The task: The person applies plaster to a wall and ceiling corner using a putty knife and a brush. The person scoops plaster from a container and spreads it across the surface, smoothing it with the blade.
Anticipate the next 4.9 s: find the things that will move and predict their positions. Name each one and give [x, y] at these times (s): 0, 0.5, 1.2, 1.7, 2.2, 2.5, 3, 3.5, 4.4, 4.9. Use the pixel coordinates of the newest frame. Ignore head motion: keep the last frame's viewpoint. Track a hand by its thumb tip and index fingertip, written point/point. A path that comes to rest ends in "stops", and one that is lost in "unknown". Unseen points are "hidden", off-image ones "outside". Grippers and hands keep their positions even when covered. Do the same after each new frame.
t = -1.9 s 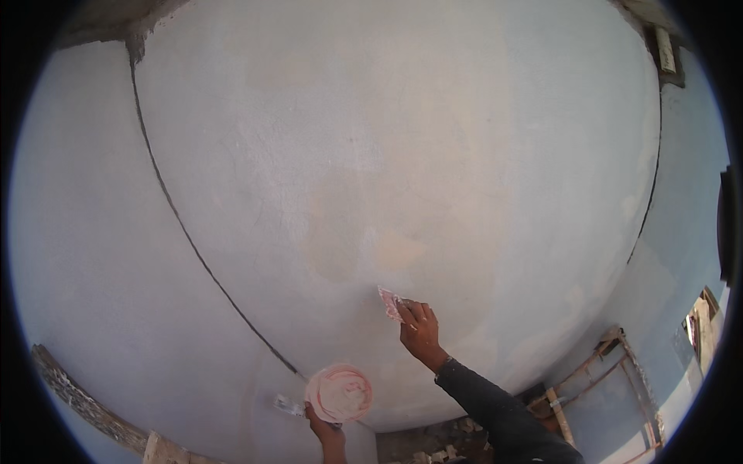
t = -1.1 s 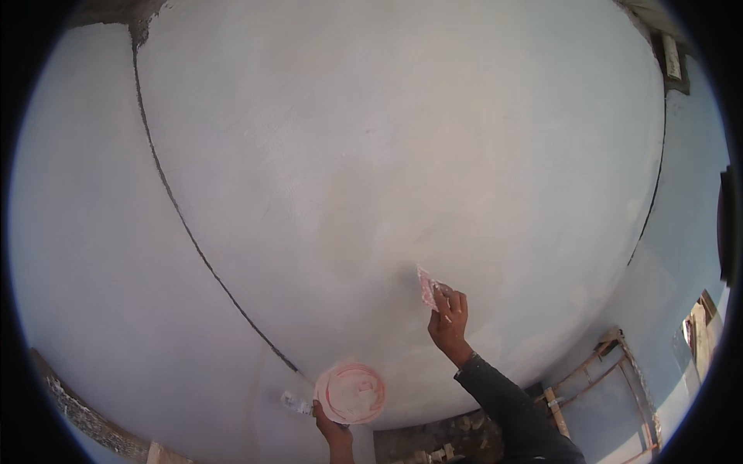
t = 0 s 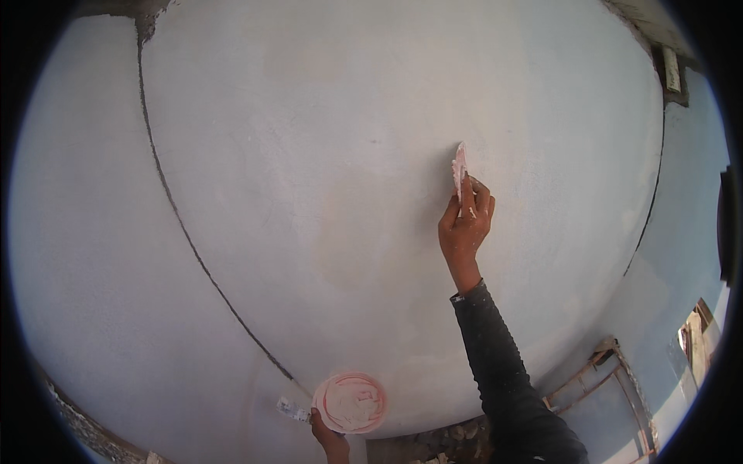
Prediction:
pink plaster scraper: [460, 172] [554, 153] [539, 111] [379, 308] [408, 381] [398, 397] [385, 407] [400, 413] [555, 64] [546, 193]
round pink plaster container: [351, 403] [352, 400] [353, 399] [358, 402] [381, 402] [381, 410] [380, 412] [387, 420] [383, 410] [380, 410]
small metal putty knife: [294, 411] [296, 406] [297, 406] [299, 405] [322, 398] [327, 405] [333, 402] [330, 400] [327, 394] [321, 396]
left hand: [312, 410]/[321, 399] [315, 406]/[322, 399] [315, 406]/[322, 399] [325, 408]/[330, 402] [344, 400]/[350, 404] [349, 408]/[350, 412] [354, 406]/[352, 406] [352, 406]/[354, 414] [346, 405]/[352, 407] [348, 414]/[347, 413]
right hand: [456, 197]/[463, 176] [547, 165]/[554, 156] [536, 125]/[541, 111] [400, 315]/[385, 301] [420, 381]/[412, 369] [404, 401]/[399, 388] [394, 411]/[386, 402] [407, 413]/[399, 408] [570, 81]/[562, 62] [559, 208]/[552, 190]

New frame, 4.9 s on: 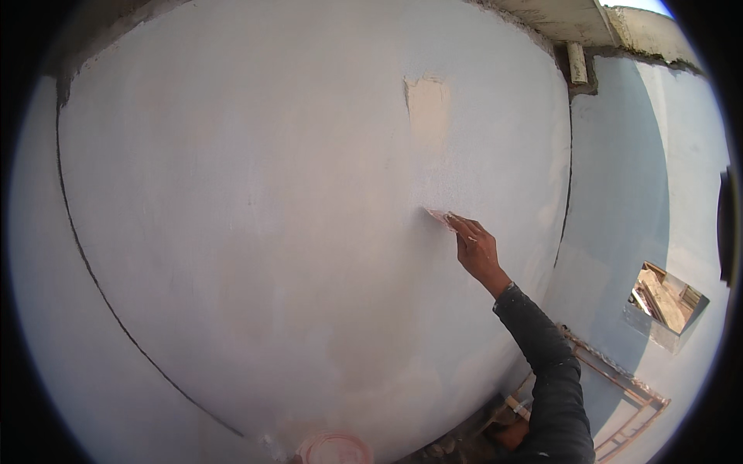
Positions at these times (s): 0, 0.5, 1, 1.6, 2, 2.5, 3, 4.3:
pink plaster scraper: [443, 219] [422, 126] [437, 274] [493, 175] [404, 234] [427, 322] [400, 239] [422, 319]
round pink plaster container: [334, 451] [332, 454] [335, 463] [336, 458] [336, 462] [334, 463] [330, 463] outside
right hand: [460, 231]/[449, 215] [443, 137]/[423, 122] [444, 291]/[433, 275] [497, 182]/[500, 170] [414, 253]/[401, 233] [436, 335]/[432, 319] [415, 253]/[399, 234] [410, 331]/[417, 324]

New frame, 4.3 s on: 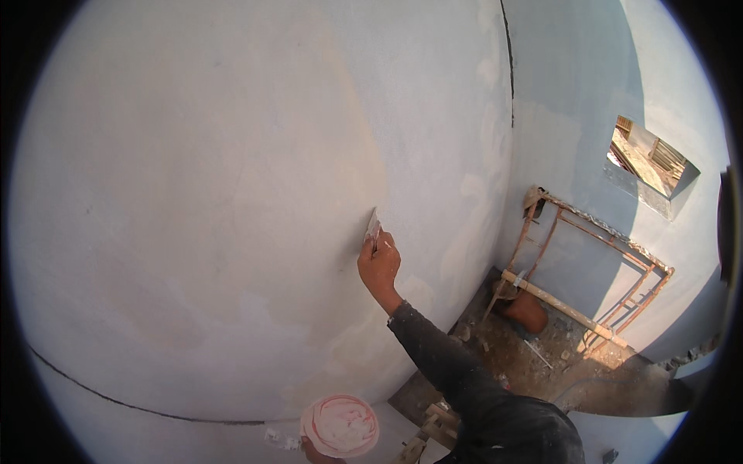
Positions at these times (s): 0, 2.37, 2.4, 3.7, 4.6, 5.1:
pink plaster scraper: [373, 227] [401, 139] [396, 144] [415, 246] [453, 248] [434, 281]
left hand: [312, 439]/[311, 430] [304, 435]/[309, 425] [304, 435]/[309, 425] [315, 437]/[308, 430] [316, 441]/[302, 432] [294, 447]/[306, 434]
right hand: [364, 246]/[370, 234] [414, 158]/[408, 141] [410, 160]/[403, 142] [411, 260]/[417, 243] [453, 254]/[454, 246] [438, 277]/[438, 276]

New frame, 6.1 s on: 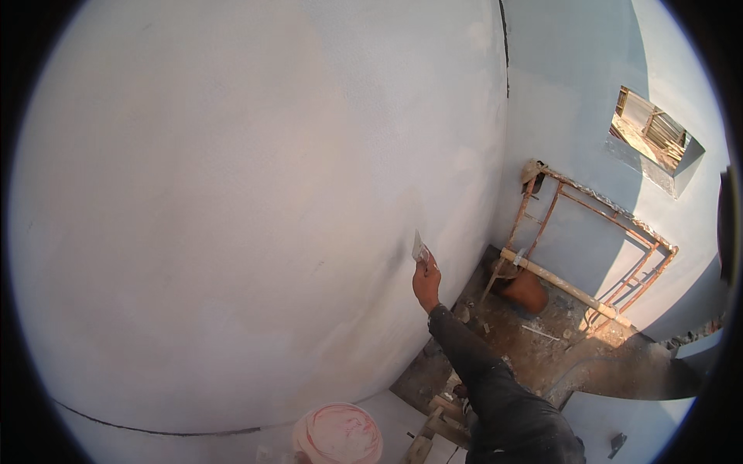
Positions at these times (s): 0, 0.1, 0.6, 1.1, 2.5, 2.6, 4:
pink plaster scraper: [419, 248] [424, 219] [392, 291] [346, 335] [390, 320] [407, 290] hidden
round pink plaster container: [339, 435] [340, 434] [335, 439] [331, 442] [335, 440] [335, 435] [316, 396]
left hand: [319, 452]/[306, 444] [320, 449]/[306, 441] [310, 453]/[305, 444] [301, 457]/[302, 444] [305, 454]/[304, 441] [301, 451]/[303, 436] [305, 441]/[311, 431]
right hand: [420, 258]/[422, 247] [425, 236]/[428, 222] [396, 301]/[395, 287] [358, 346]/[349, 331] [389, 328]/[393, 318] [405, 294]/[407, 287] unknown

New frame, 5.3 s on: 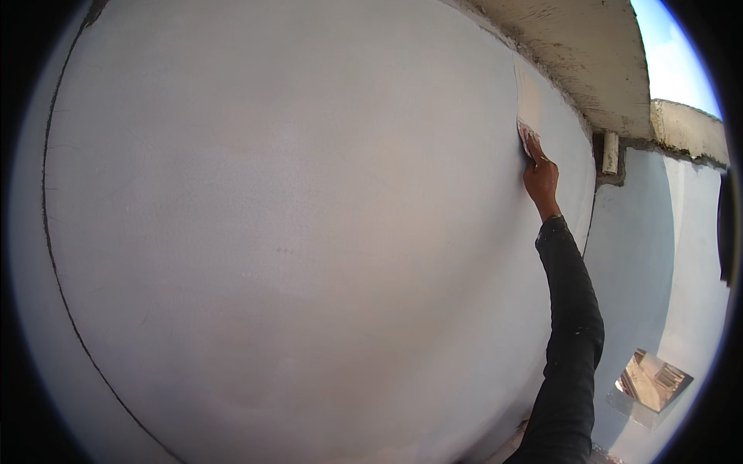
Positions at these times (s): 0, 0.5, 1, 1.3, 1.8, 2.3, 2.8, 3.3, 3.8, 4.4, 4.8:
pink plaster scraper: [528, 140] [559, 152] [519, 68] [494, 62] [548, 104] [525, 153] [507, 309] [477, 381] [530, 128] [469, 318] [509, 62]
right hand: [535, 160]/[528, 136] [565, 149]/[570, 145] [527, 57]/[523, 50] [507, 76]/[498, 57] [557, 112]/[555, 99] [538, 165]/[528, 147] [510, 323]/[507, 306] [482, 379]/[480, 380] [536, 125]/[532, 121] [481, 332]/[469, 319] [523, 80]/[510, 63]

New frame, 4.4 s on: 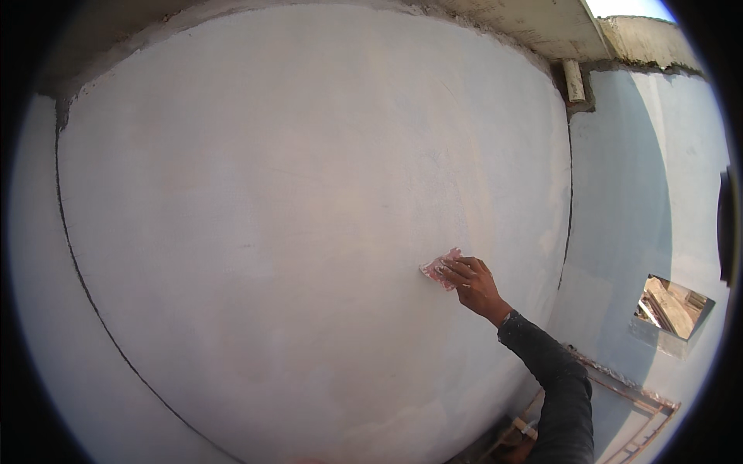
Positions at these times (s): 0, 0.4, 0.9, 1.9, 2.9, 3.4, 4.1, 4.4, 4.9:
pink plaster scraper: [442, 268] [411, 30] [454, 168] [435, 23] [463, 363] [475, 128] [467, 334] [473, 178] [466, 327]
right hand: [458, 279]/[440, 269] [429, 41]/[413, 31] [473, 183]/[455, 166] [453, 34]/[435, 24] [471, 367]/[466, 356] [490, 139]/[481, 127] [473, 344]/[468, 330] [485, 190]/[477, 173] [469, 340]/[464, 327]

